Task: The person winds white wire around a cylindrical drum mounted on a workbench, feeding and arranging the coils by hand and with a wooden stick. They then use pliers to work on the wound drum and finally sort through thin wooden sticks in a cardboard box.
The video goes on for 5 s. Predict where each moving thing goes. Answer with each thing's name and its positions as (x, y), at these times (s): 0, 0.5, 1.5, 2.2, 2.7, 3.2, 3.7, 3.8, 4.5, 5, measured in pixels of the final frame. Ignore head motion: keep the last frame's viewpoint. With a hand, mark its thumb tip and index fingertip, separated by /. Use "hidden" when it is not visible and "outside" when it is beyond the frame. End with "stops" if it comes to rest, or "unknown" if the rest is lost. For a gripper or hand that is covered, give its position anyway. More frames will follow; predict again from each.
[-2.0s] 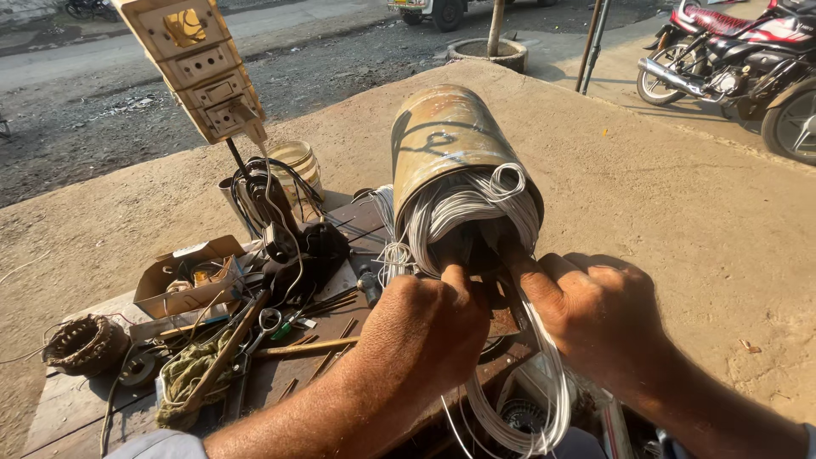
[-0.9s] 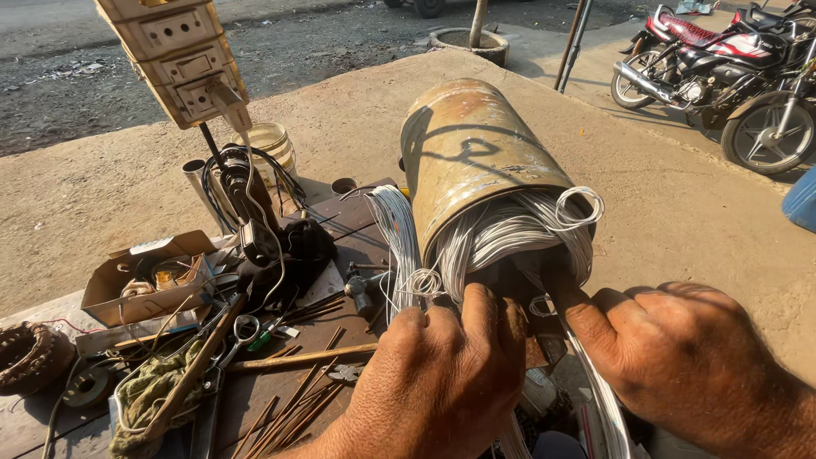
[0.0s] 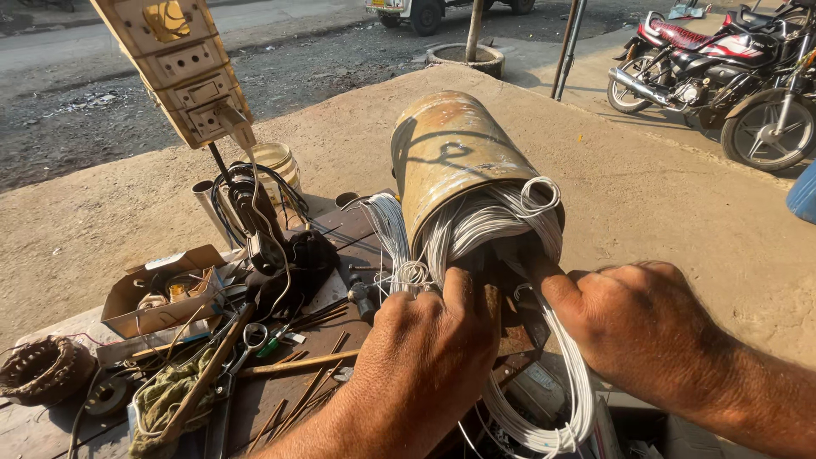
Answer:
coil of white wire: (546, 389) (534, 378) (476, 356) (484, 336) (483, 324) (522, 317) (541, 295) (534, 295) (527, 279) (476, 291)
left hand: (473, 341)/(463, 309) (463, 363)/(464, 304) (429, 356)/(441, 282) (453, 317)/(447, 281) (450, 297)/(446, 281) (469, 321)/(469, 273) (489, 307)/(480, 288) (487, 302)/(478, 284) (493, 303)/(480, 283) (437, 321)/(442, 287)
right hand: (574, 304)/(574, 298) (562, 298)/(567, 302) (511, 308)/(504, 284) (509, 291)/(504, 271) (519, 282)/(518, 281) (567, 277)/(557, 271) (582, 263)/(580, 260) (572, 263)/(564, 251) (569, 254)/(569, 263) (517, 315)/(503, 269)

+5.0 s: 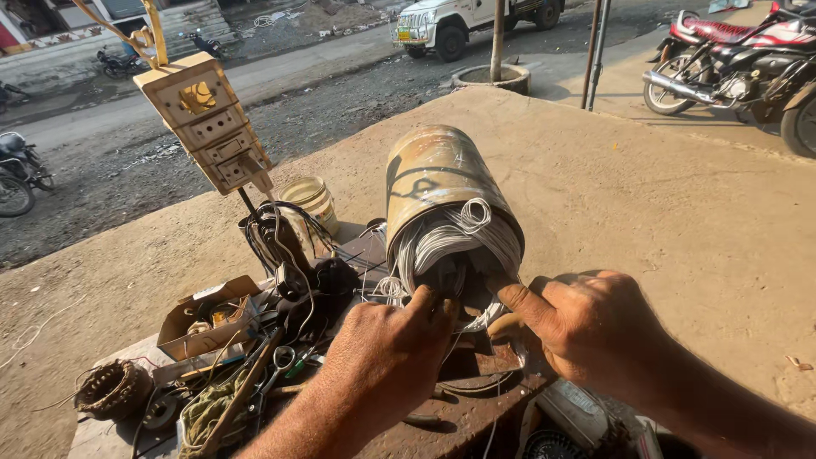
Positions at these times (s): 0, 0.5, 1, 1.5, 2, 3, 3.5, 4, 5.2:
cylindrical metal drum with white windings: (447, 203) (447, 203) (447, 203) (447, 203) (447, 203) (461, 192) (437, 192) (444, 201) (445, 201)
coil of white wire: (478, 312) (462, 300) (469, 307) (461, 285) (476, 265) hidden hidden hidden hidden
left hand: (439, 343)/(444, 309) (436, 327)/(446, 294) (442, 336)/(443, 314) (436, 316)/(448, 285) (456, 293)/(460, 266) (554, 151)/(525, 176) (548, 177)/(511, 186) (512, 177)/(503, 185) (511, 187)/(504, 184)
right hand: (523, 335)/(504, 289) (525, 313)/(500, 280) (524, 311)/(505, 292) (500, 304)/(497, 286) (513, 266)/(507, 259) (561, 254)/(528, 243) (540, 259)/(536, 249) (492, 290)/(489, 276) (477, 306)/(473, 274)

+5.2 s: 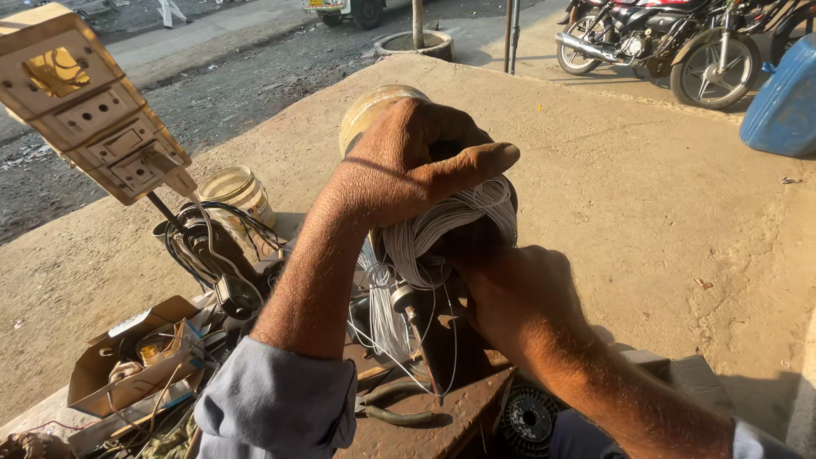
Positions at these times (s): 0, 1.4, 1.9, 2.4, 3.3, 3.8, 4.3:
cylindrical metal drum with white windings: (427, 185) (416, 162) (416, 169) (415, 176) (405, 164) stops
long flat wooden stick: (376, 372) (376, 372) (376, 372) (376, 372) (340, 444) outside (545, 312)
rusty metal swivel stand: (449, 342) (484, 255) (463, 295) (443, 334) (474, 319) stops
left hand: (510, 161)/(487, 157) (488, 73)/(456, 97) unknown
right hand: (463, 297)/(454, 262) (634, 190)/(644, 185) (535, 396)/(534, 383) (402, 360)/(383, 345) (470, 423)/(474, 412) (513, 364)/(523, 342) (672, 325)/(697, 348)

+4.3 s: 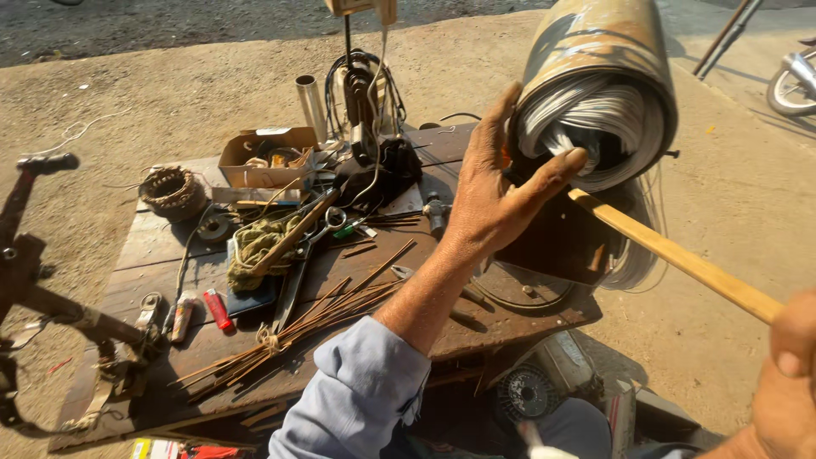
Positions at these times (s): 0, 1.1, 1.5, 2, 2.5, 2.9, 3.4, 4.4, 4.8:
long flat wooden stick: (689, 261) (798, 271) outside (770, 274) outside outside outside outside outside
left hand: (577, 166)/(510, 86) (597, 204)/(559, 178) (610, 244)/(609, 207) (583, 247)/(603, 214) (565, 263)/(594, 223) (557, 265)/(587, 238) (557, 263)/(580, 243) (548, 265)/(571, 246) (553, 266)/(574, 245)
right hand: (808, 345)/outside (815, 250)/outside outside/(714, 125) outside/(785, 210) (811, 92)/(706, 98) outside (732, 97)/(676, 91) (796, 157)/(696, 130) (795, 185)/(671, 166)

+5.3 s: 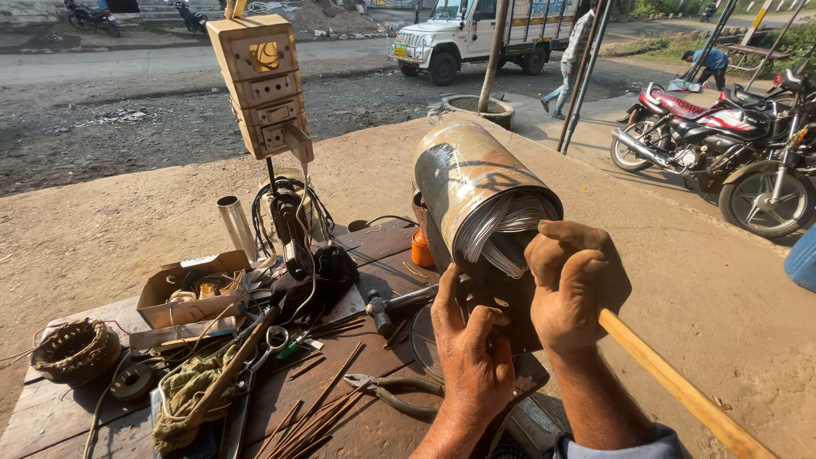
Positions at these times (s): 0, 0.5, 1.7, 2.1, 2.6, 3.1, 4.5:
long flat wooden stick: (637, 351) (636, 344) (657, 365) (649, 350) (673, 353) (655, 326) (698, 371)
right hand: (597, 263)/(549, 238) (523, 237)/(493, 239) (752, 383)/(624, 326) (633, 294)/(561, 288) (673, 287)/(591, 288) (568, 252)/(538, 282) (698, 333)/(590, 314)

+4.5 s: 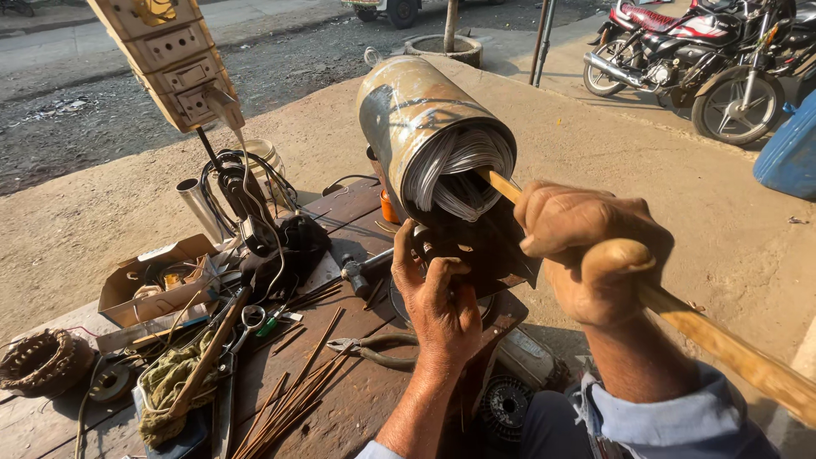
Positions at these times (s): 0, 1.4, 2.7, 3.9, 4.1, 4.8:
long flat wooden stick: (644, 291) (645, 302) (607, 338) (585, 326) (592, 330) (545, 345)
left hand: (455, 295)/(465, 269) (454, 289)/(464, 275) (388, 274)/(385, 254) (397, 223)/(381, 196) (396, 226)/(382, 204) (407, 231)/(382, 194)
right hand: (639, 252)/(538, 247) (718, 355)/(611, 335) (631, 396)/(551, 364) (575, 266)/(519, 282) (610, 298)/(530, 316) (528, 244)/(473, 253)

